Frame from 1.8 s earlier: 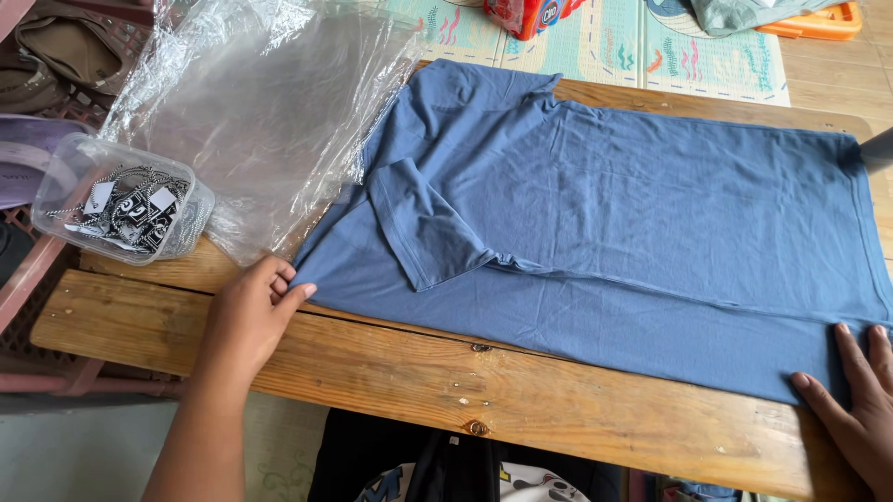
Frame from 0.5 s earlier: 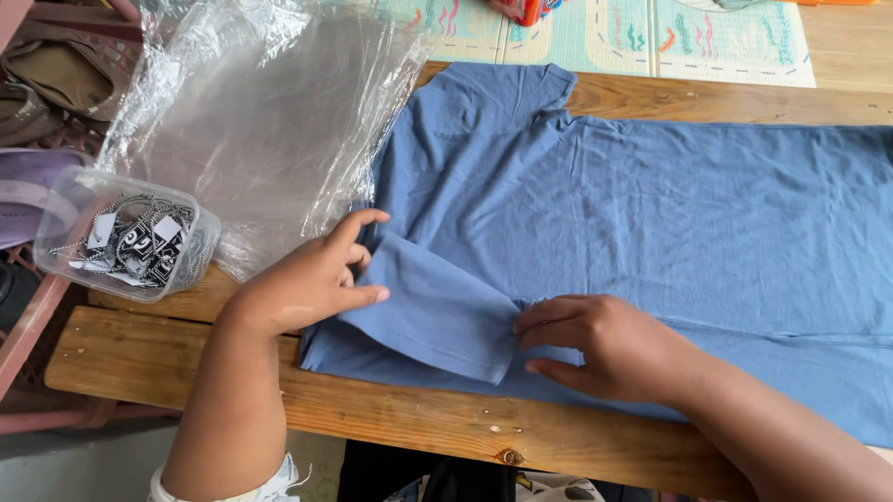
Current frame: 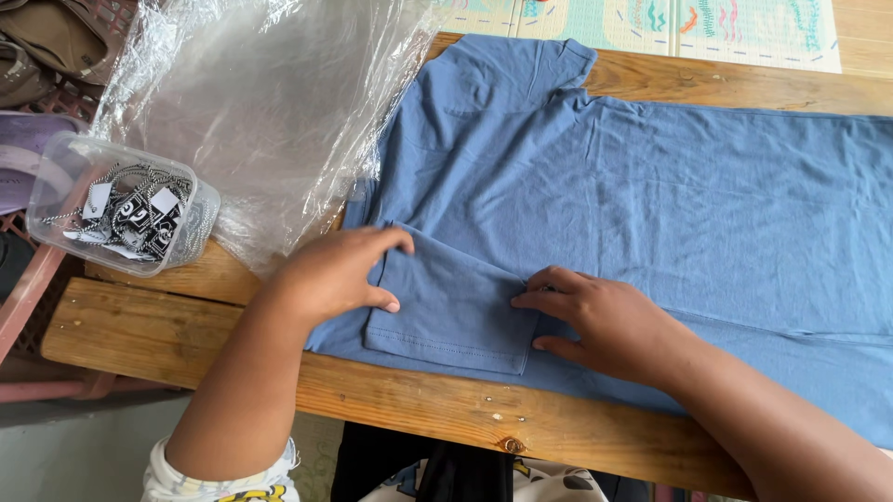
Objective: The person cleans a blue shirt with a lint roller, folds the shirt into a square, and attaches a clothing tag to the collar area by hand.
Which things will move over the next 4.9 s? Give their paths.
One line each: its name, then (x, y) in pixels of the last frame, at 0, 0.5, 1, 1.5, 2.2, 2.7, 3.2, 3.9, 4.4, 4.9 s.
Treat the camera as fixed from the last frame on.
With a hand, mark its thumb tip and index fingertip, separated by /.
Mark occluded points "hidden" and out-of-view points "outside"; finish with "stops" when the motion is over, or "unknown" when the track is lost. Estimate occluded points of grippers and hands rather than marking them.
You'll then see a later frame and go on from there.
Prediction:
blue T-shirt: (614, 237) (623, 250) (604, 258) (619, 287) (634, 273) (666, 280) (661, 282) (658, 279) (663, 280) (665, 272)
lint roller: outside outside outside outside outside outside outside outside (879, 44) outside
left hand: (392, 309)/(409, 248) (411, 174)/(408, 152) (438, 76)/(422, 66) (396, 127)/(394, 109) (458, 200)/(444, 177) (472, 182)/(457, 125) (471, 209)/(471, 189) (483, 228)/(460, 145) (496, 236)/(494, 163) (498, 235)/(493, 165)
right hand: (541, 343)/(524, 308) (834, 148)/(865, 81) (883, 148)/(860, 114) outside (847, 252)/(882, 192) (582, 211)/(574, 188) (589, 237)/(580, 197) outside (855, 142)/(881, 120) outside

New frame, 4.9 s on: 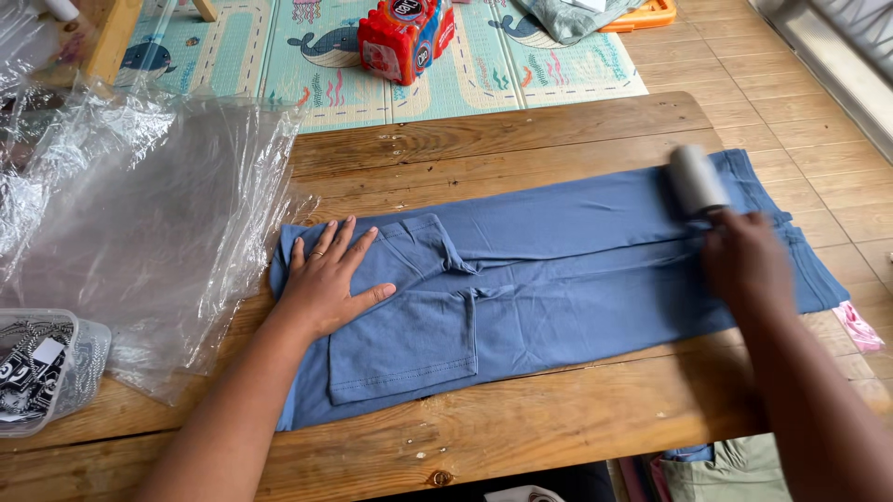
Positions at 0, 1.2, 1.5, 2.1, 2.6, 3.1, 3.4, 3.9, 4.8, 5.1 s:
blue T-shirt: (544, 279) (550, 282) (541, 279) (530, 280) (532, 275) (531, 278) (528, 280) (525, 282) (517, 283) (530, 284)
lint roller: (700, 185) (542, 245) (766, 185) (645, 291) (571, 345) (795, 280) (537, 358) (810, 275) (700, 106) (706, 105)
left hand: (392, 288)/(374, 230) (427, 353)/(417, 268) (433, 392)/(433, 290) (426, 392)/(428, 293) (423, 391)/(426, 292) (416, 393)/(423, 290) (409, 392)/(417, 289) (402, 396)/(412, 290) stops
right hand: (712, 242)/(709, 221) (591, 293)/(587, 280) (760, 231)/(765, 215) (685, 364)/(677, 340) (637, 411)/(625, 392) (803, 341)/(806, 332) (601, 414)/(588, 391) (837, 332)/(839, 317) (721, 49)/(746, 41) (759, 132)/(812, 110)

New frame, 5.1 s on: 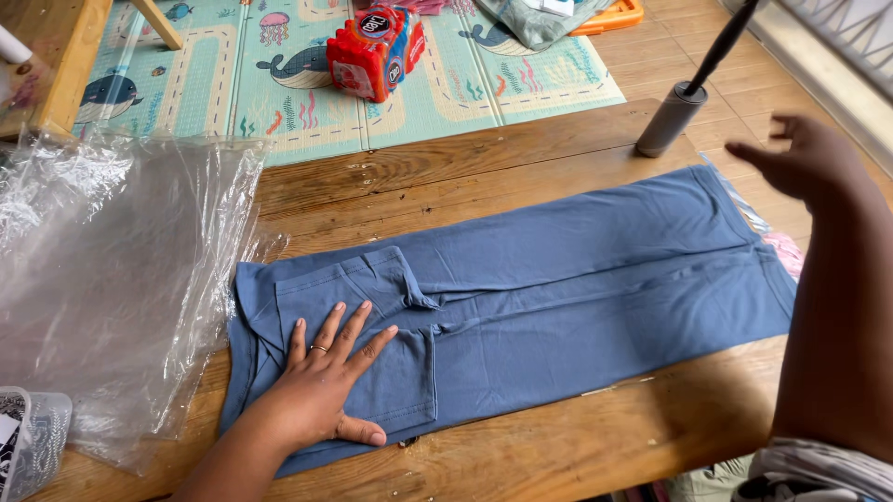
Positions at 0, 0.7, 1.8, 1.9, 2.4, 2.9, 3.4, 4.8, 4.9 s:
blue T-shirt: (509, 314) (498, 305) (461, 301) (463, 311) (460, 312) (475, 318) (475, 366) (426, 296) (422, 297)
left hand: (388, 447)/(392, 331) (385, 447)/(390, 331) (348, 399)/(354, 296) (340, 388)/(336, 290) (602, 490)/(607, 436) (691, 418)/(694, 418) (459, 434)/(470, 422) (322, 239)/(292, 216) (330, 244)/(296, 213)
right hand: (726, 145)/(776, 119) (725, 235)/(737, 225) (613, 263)/(615, 226) (623, 274)/(632, 249) (651, 260)/(667, 257) (695, 245)/(671, 233) (605, 216)/(614, 228) (505, 142)/(531, 126) (608, 70)/(638, 56)

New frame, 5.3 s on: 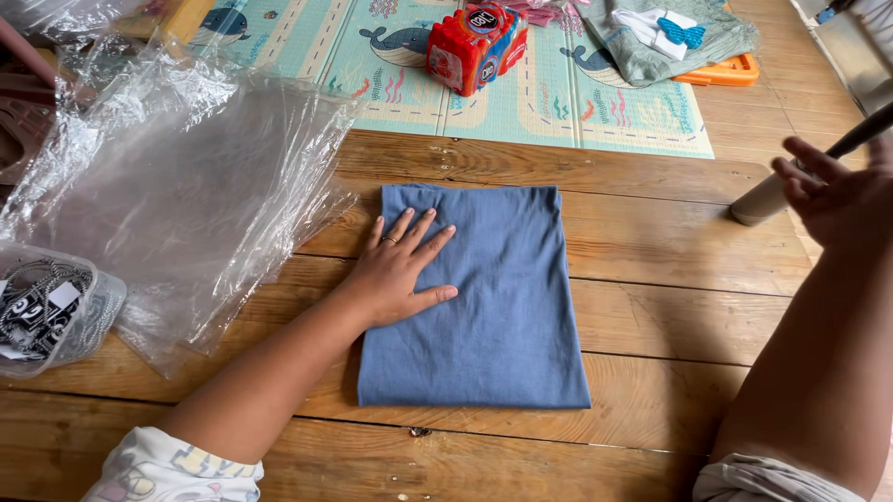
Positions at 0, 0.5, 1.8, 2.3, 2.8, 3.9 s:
lint roller: (774, 192) (579, 116) (449, 189) (433, 235) (514, 301) (502, 251)
left hand: (454, 292)/(453, 228) (435, 488)/(477, 382) outside/(476, 415) outside/(476, 412) (429, 501)/(477, 407) (435, 463)/(463, 390)
right hand: (876, 150)/(839, 143) (609, 227)/(588, 221) (493, 224)/(482, 214) (488, 251)/(479, 247) (572, 286)/(554, 288) (570, 257)/(557, 261)

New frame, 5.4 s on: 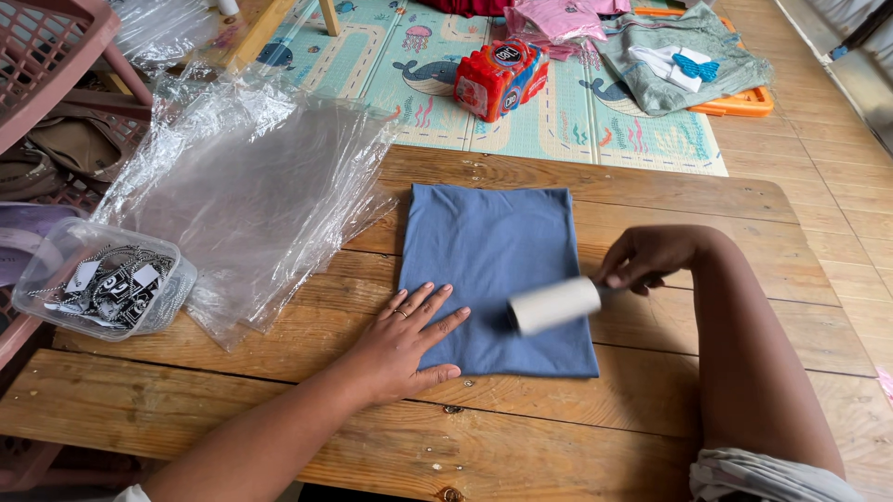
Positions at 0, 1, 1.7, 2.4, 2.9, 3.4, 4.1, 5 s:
blue T-shirt: (495, 276) (494, 277) (495, 275) (498, 276) (680, 261) (554, 315) stops
lint roller: (558, 304) (576, 176) (771, 232) (706, 222) (706, 222) (706, 222) (749, 215) (501, 189)
left hand: (457, 372)/(468, 312) (456, 368)/(466, 308) (455, 367)/(465, 308) (454, 369)/(464, 308) (454, 370)/(460, 307) (450, 344)/(445, 278) (463, 409)/(483, 369) (475, 461)/(498, 433)
right hand: (613, 286)/(602, 282) (641, 208)/(627, 191) (888, 132)/outside (584, 252)/(572, 247) (718, 189)/(687, 138) (538, 265)/(520, 208) (878, 136)/(772, 179) (572, 227)/(560, 219)

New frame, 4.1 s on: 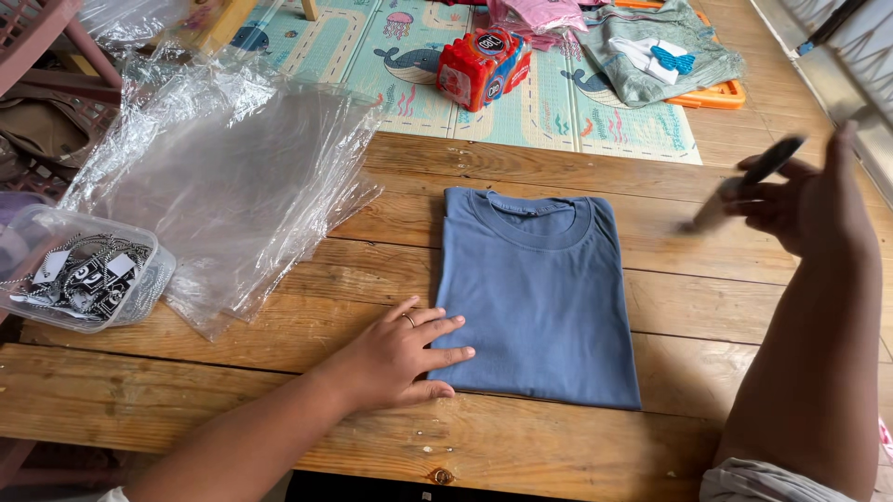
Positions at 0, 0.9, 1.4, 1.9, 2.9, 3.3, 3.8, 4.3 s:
blue T-shirt: (533, 296) (534, 299) (535, 302) (539, 291) (511, 266) stops
lint roller: (726, 199) (490, 173) (493, 192) (493, 210) (530, 211) (529, 199) (523, 246) (574, 326)
left hand: (452, 394)/(471, 354) (465, 444)/(486, 416) (466, 438)/(486, 414) (519, 403)/(509, 400) (490, 360)/(468, 263) stops
right hand: (843, 125)/(745, 167) (556, 214)/(545, 207) (560, 222)/(544, 216) (560, 235)/(544, 235) (596, 227)/(586, 227) (591, 223)/(583, 215) (596, 247)/(582, 246) (634, 286)/(620, 286)

